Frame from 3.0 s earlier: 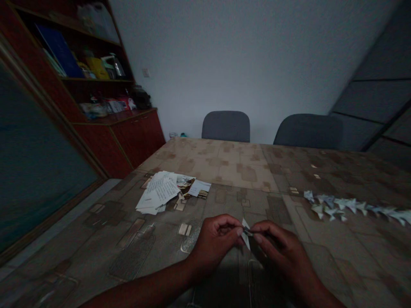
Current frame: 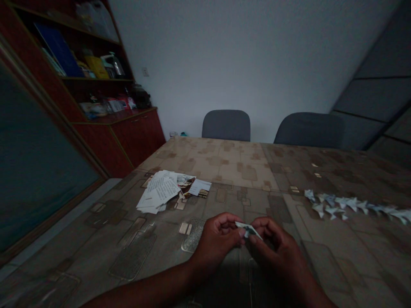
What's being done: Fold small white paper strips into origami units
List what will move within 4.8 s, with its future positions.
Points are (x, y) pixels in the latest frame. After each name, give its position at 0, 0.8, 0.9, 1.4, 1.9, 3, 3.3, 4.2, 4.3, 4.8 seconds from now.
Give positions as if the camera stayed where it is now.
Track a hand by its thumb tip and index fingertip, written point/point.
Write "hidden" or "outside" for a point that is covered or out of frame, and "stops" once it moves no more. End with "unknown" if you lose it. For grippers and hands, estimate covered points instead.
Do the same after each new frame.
small folded white paper: (249, 230) (248, 228) (247, 227) (251, 231) (247, 227) (252, 240) (250, 237) (248, 233) (248, 232) (249, 230)
left hand: (251, 230)/(244, 227) (248, 227)/(241, 220) (246, 227)/(239, 219) (247, 235)/(245, 228) (243, 226)/(240, 226) (251, 230)/(246, 230) (247, 228)/(246, 228) stops
right hand: (250, 234)/(251, 234) (259, 234)/(255, 235) (261, 229)/(256, 231) (254, 234)/(256, 243) (257, 230)/(258, 244) (256, 237)/(250, 241) (256, 237)/(251, 237) (255, 232)/(253, 240) stops

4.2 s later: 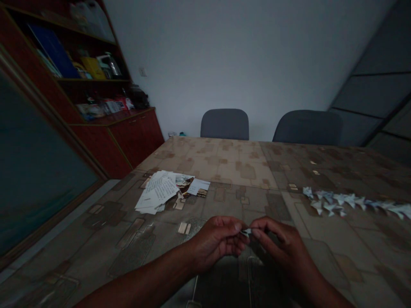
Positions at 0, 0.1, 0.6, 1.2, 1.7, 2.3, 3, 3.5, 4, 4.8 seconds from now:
left hand: (244, 226)/(245, 231) (245, 227)/(246, 231) (245, 225)/(244, 230) (242, 218)/(236, 233) (246, 223)/(241, 239) (247, 225)/(241, 240) (249, 229)/(245, 233) (246, 234)/(243, 237) (245, 234)/(244, 240) (245, 229)/(243, 237)
right hand: (253, 230)/(252, 239) (253, 230)/(252, 239) (254, 229)/(254, 239) (251, 234)/(248, 232) (251, 232)/(254, 247) (253, 238)/(254, 247) (255, 234)/(256, 242) (255, 237)/(256, 242) (254, 239)/(251, 237) (253, 237)/(250, 236)

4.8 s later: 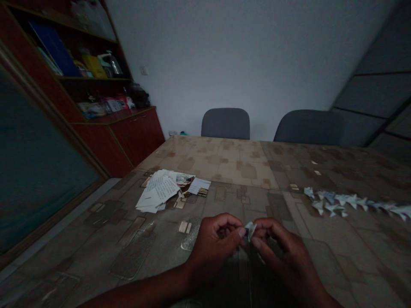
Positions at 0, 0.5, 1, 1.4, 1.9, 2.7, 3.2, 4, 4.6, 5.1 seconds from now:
left hand: (246, 228)/(244, 237) (244, 222)/(241, 226) (248, 228)/(243, 233) (248, 228)/(243, 235) (246, 221)/(244, 237) (248, 226)/(244, 231) (247, 226)/(242, 230) (243, 225)/(243, 214) (244, 231)/(246, 224) (242, 227)/(246, 229)
right hand: (254, 237)/(251, 236) (259, 233)/(258, 236) (259, 233)/(254, 231) (252, 231)/(251, 237) (250, 231)/(253, 238) (249, 233)/(249, 231) (251, 236)/(255, 247) (253, 225)/(255, 235) (259, 227)/(252, 223) (255, 233)/(253, 232)

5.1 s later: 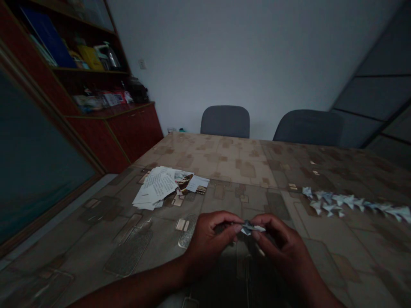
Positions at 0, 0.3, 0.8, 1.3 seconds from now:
left hand: (241, 226)/(244, 227) (242, 227)/(242, 231) (244, 228)/(240, 215) (248, 230)/(243, 235)

